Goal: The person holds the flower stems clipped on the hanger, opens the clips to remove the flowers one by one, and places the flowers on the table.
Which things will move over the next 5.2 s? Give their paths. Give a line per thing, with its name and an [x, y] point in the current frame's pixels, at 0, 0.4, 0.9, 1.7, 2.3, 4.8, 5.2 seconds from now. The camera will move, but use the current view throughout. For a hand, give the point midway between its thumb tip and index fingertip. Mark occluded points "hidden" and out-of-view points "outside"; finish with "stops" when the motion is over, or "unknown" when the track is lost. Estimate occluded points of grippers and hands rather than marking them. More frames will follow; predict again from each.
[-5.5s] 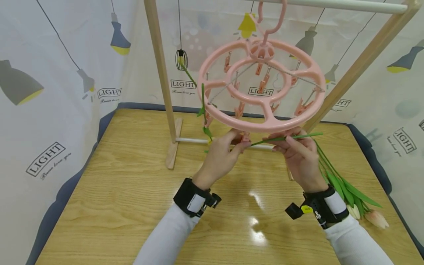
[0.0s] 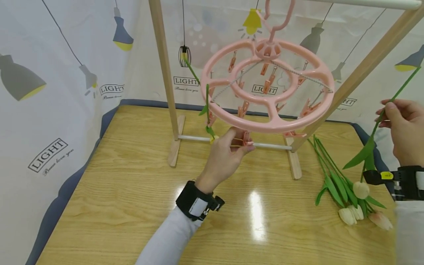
white tulip with green stem: [376, 128] [376, 141] [368, 153] [366, 161] [361, 160] hidden hidden
right hand: [376, 104] [369, 114] [361, 127] [357, 132] [346, 143] unknown

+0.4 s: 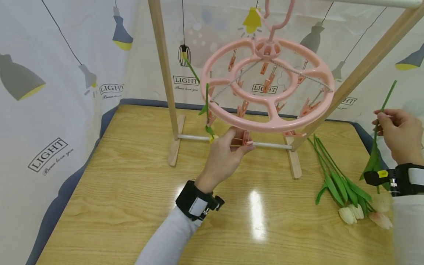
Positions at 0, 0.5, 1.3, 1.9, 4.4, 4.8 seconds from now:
white tulip with green stem: [376, 140] [368, 153] [366, 160] [361, 160] hidden hidden
right hand: [369, 113] [361, 126] [357, 132] [346, 142] unknown

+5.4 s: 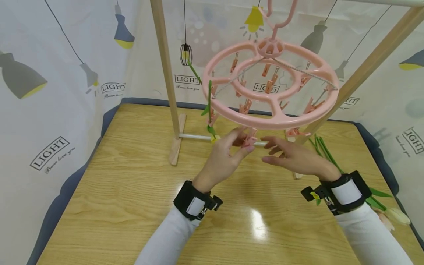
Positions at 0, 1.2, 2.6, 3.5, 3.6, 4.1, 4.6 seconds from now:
pink round clip hanger: [270, 82] [272, 80] [252, 79] [257, 77] [257, 77] [256, 76] [261, 78]
yellow tulip with green stem: [210, 113] [217, 118] [255, 141] [258, 144] stops
left hand: [252, 136] [213, 127] [245, 141] [252, 143] stops
right hand: [261, 147] [267, 120] [296, 107] [298, 112] [299, 115] [290, 129] [283, 131]

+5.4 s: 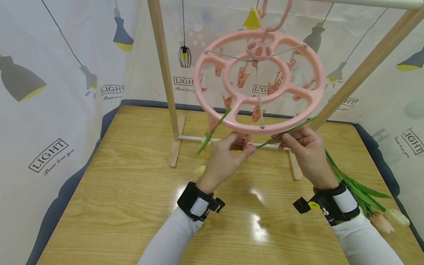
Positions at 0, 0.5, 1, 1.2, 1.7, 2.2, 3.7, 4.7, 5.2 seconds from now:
yellow tulip with green stem: [258, 146] [258, 146] [257, 146] [257, 145] [258, 147] [267, 151] [315, 143] [347, 142] [356, 146]
left hand: [253, 143] [250, 141] [248, 140] [248, 140] [245, 139] [246, 141] [244, 140] stops
right hand: [280, 132] [277, 133] [276, 131] [277, 130] [278, 131] [283, 132] [324, 116] [354, 109] [362, 109]

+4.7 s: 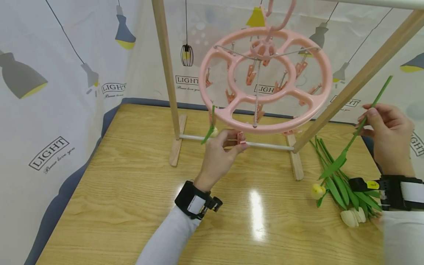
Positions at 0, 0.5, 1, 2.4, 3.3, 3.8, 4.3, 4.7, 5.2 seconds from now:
yellow tulip with green stem: [350, 143] [360, 148] [354, 153] [325, 190] [321, 188] [323, 189] [337, 224] stops
right hand: [358, 110] [365, 110] [354, 119] [307, 149] [305, 156] [306, 158] [299, 165] [262, 144] [249, 134]

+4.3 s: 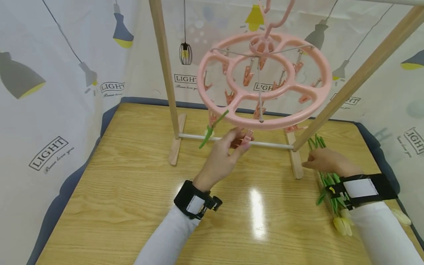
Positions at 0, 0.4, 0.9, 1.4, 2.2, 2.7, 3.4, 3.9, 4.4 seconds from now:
white tulip with green stem: [212, 127] [212, 127] [212, 127] [220, 129] [233, 139] [235, 142] [240, 141] [243, 142] [248, 145]
left hand: [250, 136] [251, 140] [243, 146] [217, 133] [235, 144] [232, 146] [233, 142] [237, 138] [243, 139]
right hand: [298, 163] [261, 143] [247, 134] [261, 134] [270, 133] [273, 129] [252, 141] [257, 133] [266, 133]

